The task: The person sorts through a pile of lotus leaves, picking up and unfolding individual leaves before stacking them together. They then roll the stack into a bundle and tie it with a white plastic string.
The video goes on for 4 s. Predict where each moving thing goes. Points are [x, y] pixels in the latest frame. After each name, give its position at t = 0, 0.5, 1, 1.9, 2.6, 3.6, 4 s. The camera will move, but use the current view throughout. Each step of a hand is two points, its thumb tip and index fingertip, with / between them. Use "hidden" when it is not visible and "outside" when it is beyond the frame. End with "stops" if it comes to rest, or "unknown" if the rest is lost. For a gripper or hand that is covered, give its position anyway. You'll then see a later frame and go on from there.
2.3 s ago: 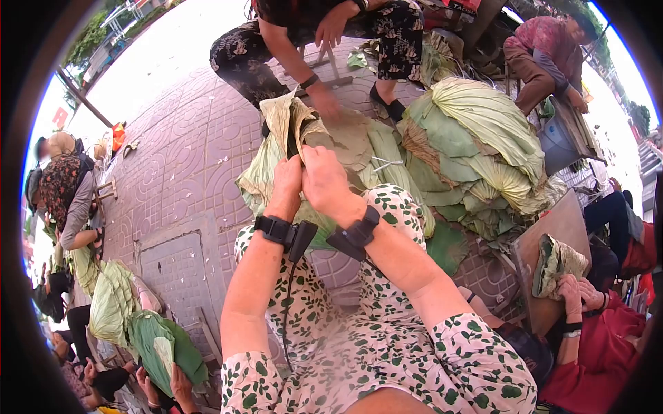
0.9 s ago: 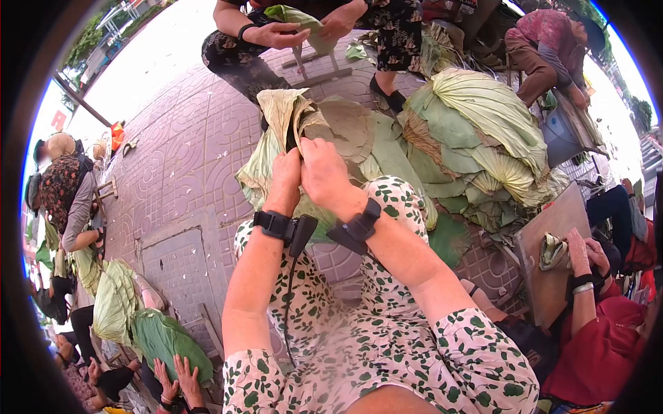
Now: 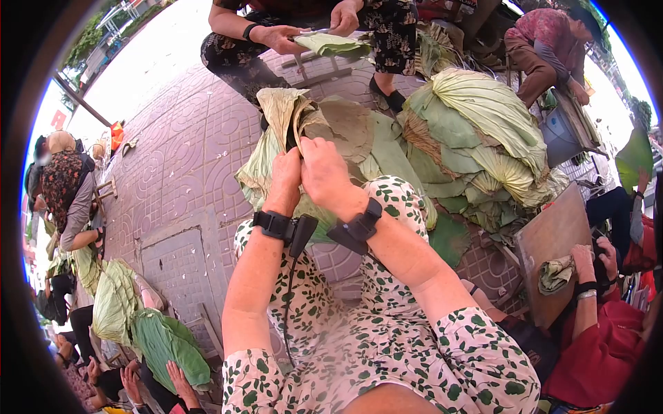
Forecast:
green lotus leaf with a dry tan edge: [282, 119] [282, 119] [282, 119] [278, 122] [227, 187] [222, 212] [216, 214]
dry tan lotus leaf: hidden hidden hidden [302, 124] [282, 202] [303, 159] [297, 162]
left hand: [301, 151]/[303, 151] [301, 150]/[303, 151] [301, 149]/[303, 151] [298, 153]/[301, 154] [229, 196]/[236, 191] [215, 223]/[221, 215] [210, 226]/[216, 217]
right hand: [305, 166]/[303, 149] [305, 162]/[303, 142] [307, 162]/[304, 140] [310, 155]/[308, 139] [344, 160]/[344, 148] [359, 172]/[358, 172] [347, 183]/[346, 181]

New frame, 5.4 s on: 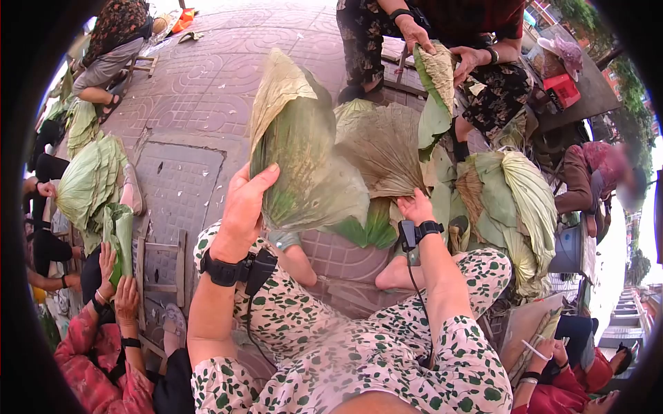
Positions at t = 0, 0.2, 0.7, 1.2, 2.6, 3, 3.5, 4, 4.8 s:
green lotus leaf with a dry tan edge: [297, 150] [294, 148] [323, 147] [375, 143] [383, 172] stops
gray-brown lotus leaf: [383, 153] [378, 170] [395, 164] [421, 169] hidden hidden hidden hidden hidden
left hand: [275, 167]/[283, 156] [281, 167]/[289, 156] [314, 152]/[321, 147] [370, 180]/[367, 165] [363, 226]/[367, 200] [383, 228]/[387, 205] [386, 222]/[385, 202] [445, 223]/[443, 227] [426, 272]/[428, 270]
right hand: [416, 184]/[409, 184] [414, 193]/[408, 193] [425, 194]/[422, 193] [383, 180]/[375, 164] [449, 196]/[459, 189] [505, 243]/[506, 227] [505, 249]/[496, 238] [495, 242]/[485, 230] [497, 241]/[488, 232]

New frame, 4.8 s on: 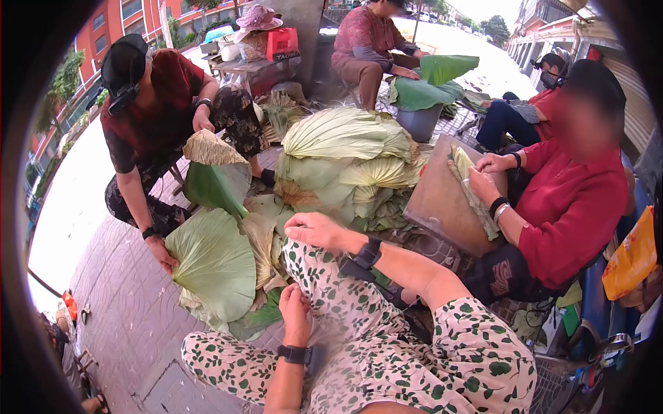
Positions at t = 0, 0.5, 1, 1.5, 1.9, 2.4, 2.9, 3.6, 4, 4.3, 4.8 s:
left hand: [296, 287]/[298, 284] [304, 288]/[302, 282] [302, 288]/[299, 283] [297, 287]/[296, 284] [302, 287]/[301, 283] [295, 283]/[293, 284] [294, 286]/[293, 286] [289, 285]/[284, 278] [280, 286]/[279, 280] [279, 295]/[272, 289] [294, 306]/[290, 301]
right hand: [288, 232]/[289, 228] [289, 231]/[291, 227] [287, 233]/[290, 228] [286, 233]/[289, 228] [288, 232]/[290, 228] [288, 234]/[290, 227] [289, 231]/[291, 226] [281, 229]/[282, 226] [251, 224]/[252, 225] [239, 226]/[240, 226] [261, 212]/[262, 211]

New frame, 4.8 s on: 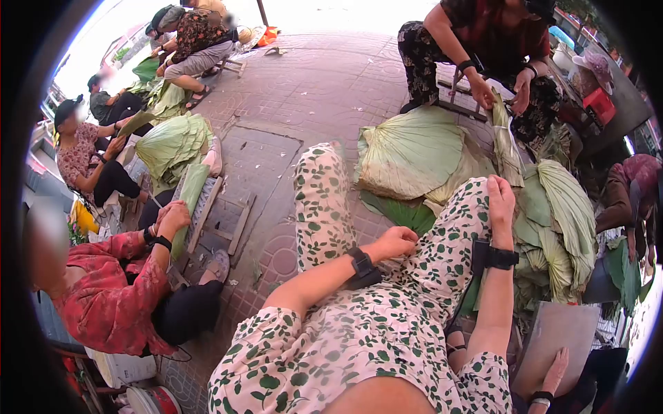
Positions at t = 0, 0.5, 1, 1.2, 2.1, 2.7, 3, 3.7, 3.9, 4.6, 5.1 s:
rolled pale green lotus leaf bundle: hidden [484, 206] [484, 206] [484, 206] [485, 219] [486, 139] [414, 119] [369, 102] [365, 103] [350, 105] [374, 108]
white plastic string: hidden hidden hidden hidden [486, 228] [488, 116] [417, 101] [391, 122] [390, 124] [385, 119] [394, 126]
left hand: [414, 246]/[417, 239] [390, 161]/[395, 155] [366, 112]/[370, 108] [363, 110]/[366, 107] [390, 114]/[392, 113] [425, 116]/[431, 127] [399, 89]/[417, 100] [379, 110]/[373, 104] unknown
right hand: [492, 179]/[491, 178] [526, 217]/[522, 214] [518, 218]/[515, 210] [488, 252]/[488, 252] [484, 238]/[484, 237] [498, 132]/[496, 126] [422, 125]/[425, 117] [394, 126]/[400, 133] [393, 130]/[398, 131] [405, 162]/[409, 163] [407, 130]/[405, 120]

